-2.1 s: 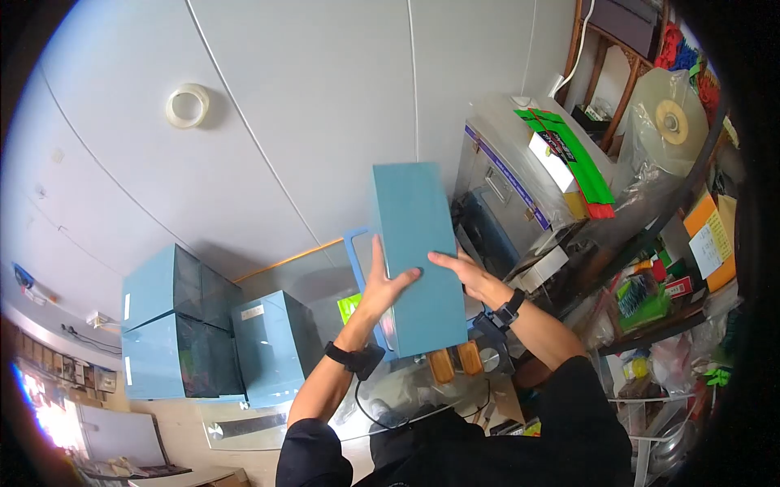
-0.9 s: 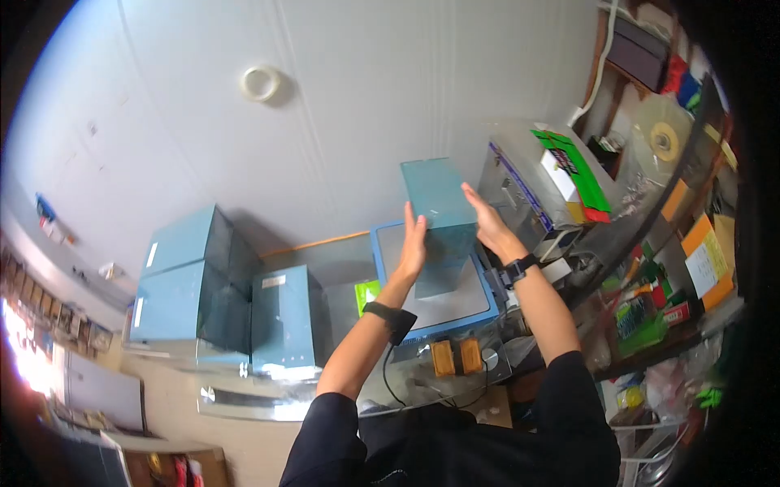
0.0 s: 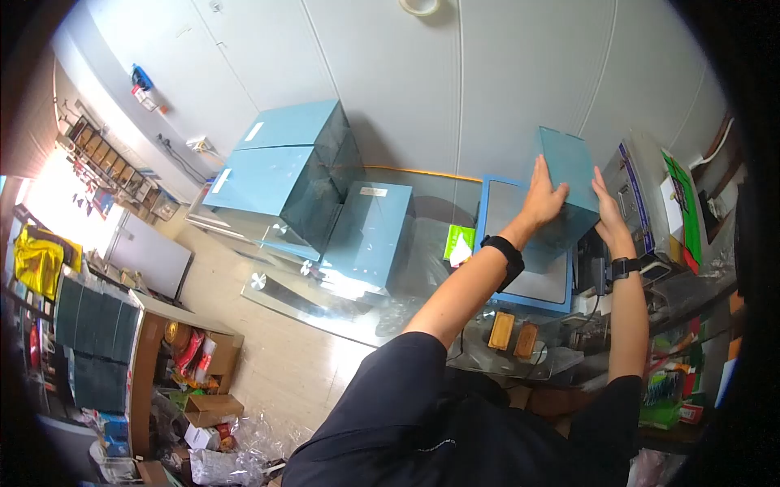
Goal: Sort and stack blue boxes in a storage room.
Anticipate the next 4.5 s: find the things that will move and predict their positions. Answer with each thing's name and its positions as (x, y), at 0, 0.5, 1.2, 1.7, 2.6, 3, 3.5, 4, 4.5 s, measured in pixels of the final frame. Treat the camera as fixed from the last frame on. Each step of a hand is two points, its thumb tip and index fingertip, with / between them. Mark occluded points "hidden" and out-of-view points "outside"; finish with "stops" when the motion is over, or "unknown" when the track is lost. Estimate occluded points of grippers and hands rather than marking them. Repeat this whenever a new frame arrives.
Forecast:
plastic-wrapped blue box: (563, 197) (564, 197) (563, 197) (565, 199) (549, 193) (546, 193) (551, 180) (557, 172) (540, 240)
left hand: (564, 186)/(539, 155) (565, 185)/(538, 154) (554, 170)/(540, 157) (551, 173)/(539, 162) (527, 242)/(518, 229) (548, 264)/(532, 234) (534, 240)/(532, 216) (522, 163)/(520, 163) (505, 298)/(497, 239)
right hand: (595, 180)/(592, 168) (597, 178)/(591, 167) (600, 175)/(589, 167) (598, 184)/(589, 174) (596, 180)/(588, 172) (552, 184)/(586, 152) (587, 186)/(562, 127) (580, 183)/(559, 125) (540, 301)/(528, 276)

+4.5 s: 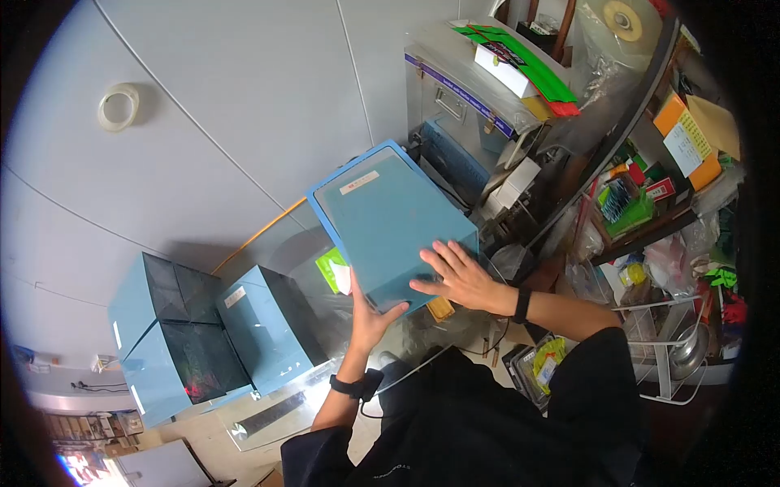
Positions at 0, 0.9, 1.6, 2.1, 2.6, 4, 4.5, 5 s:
plastic-wrapped blue box: (392, 231) (392, 211) (382, 209) stops
left hand: (407, 308)/(354, 265) (400, 279)/(383, 255) (370, 243)/(353, 230) (383, 234)/(364, 219) stops
right hand: (441, 281)/(408, 280) (433, 259)/(436, 209) (422, 212)/(418, 192) (414, 222)/(414, 196) (413, 220)/(412, 196) unknown

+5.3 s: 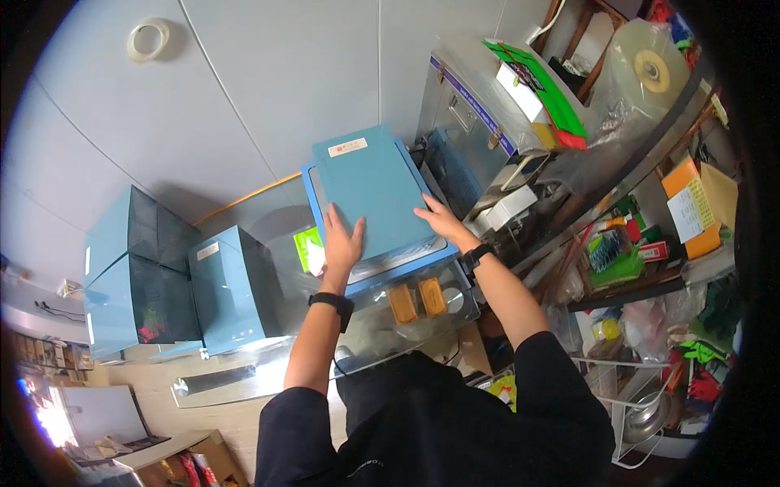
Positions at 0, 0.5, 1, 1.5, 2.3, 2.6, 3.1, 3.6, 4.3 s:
plastic-wrapped blue box: (372, 196) (371, 190) (372, 172) (355, 185) (368, 184) (370, 177) (376, 180) (372, 185) (342, 185)
left hand: (361, 220)/(330, 205) (366, 220)/(327, 206) (356, 210)/(342, 200) (345, 188)/(332, 179) (345, 192)/(331, 183) (346, 184)/(345, 168) (356, 185)/(352, 166) (357, 184)/(353, 165) (354, 182)/(348, 168)
right hand: (412, 209)/(418, 190) (410, 199)/(408, 183) (374, 200)/(390, 162) (350, 210)/(353, 181) (350, 208)/(355, 180) (357, 193)/(362, 182) (363, 191)/(365, 177) (361, 191)/(361, 177) (360, 193)/(356, 173)

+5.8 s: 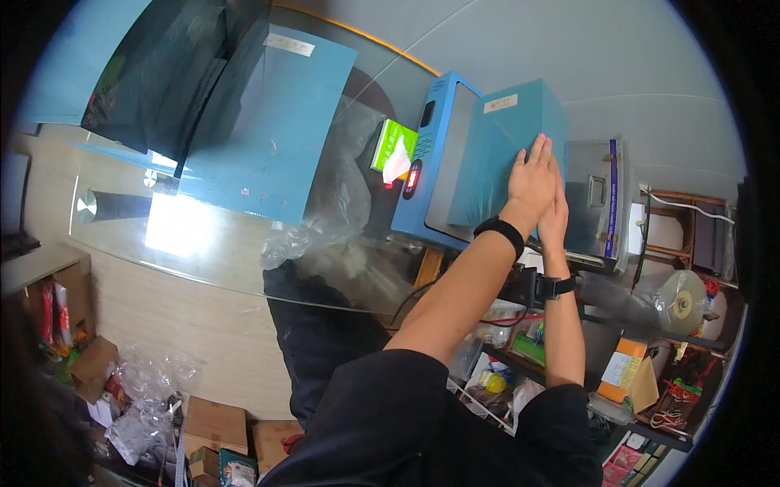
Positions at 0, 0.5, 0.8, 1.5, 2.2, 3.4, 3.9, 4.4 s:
plastic-wrapped blue box: (509, 152) (548, 177) (556, 185) (553, 185) (517, 148) (519, 178) stops
left hand: (550, 177)/(549, 153) (551, 177)/(553, 160) (552, 181)/(556, 165) (555, 186)/(550, 151) (471, 105)/(464, 111) (492, 155)/(478, 151) (481, 179)/(471, 158) (478, 178)/(470, 161)
right hand: (545, 185)/(552, 166) (551, 188)/(557, 173) (553, 190)/(559, 176) (545, 219)/(556, 202) (497, 180)/(520, 156) (522, 218)/(542, 211) (523, 217)/(540, 209) (527, 220)/(543, 215)

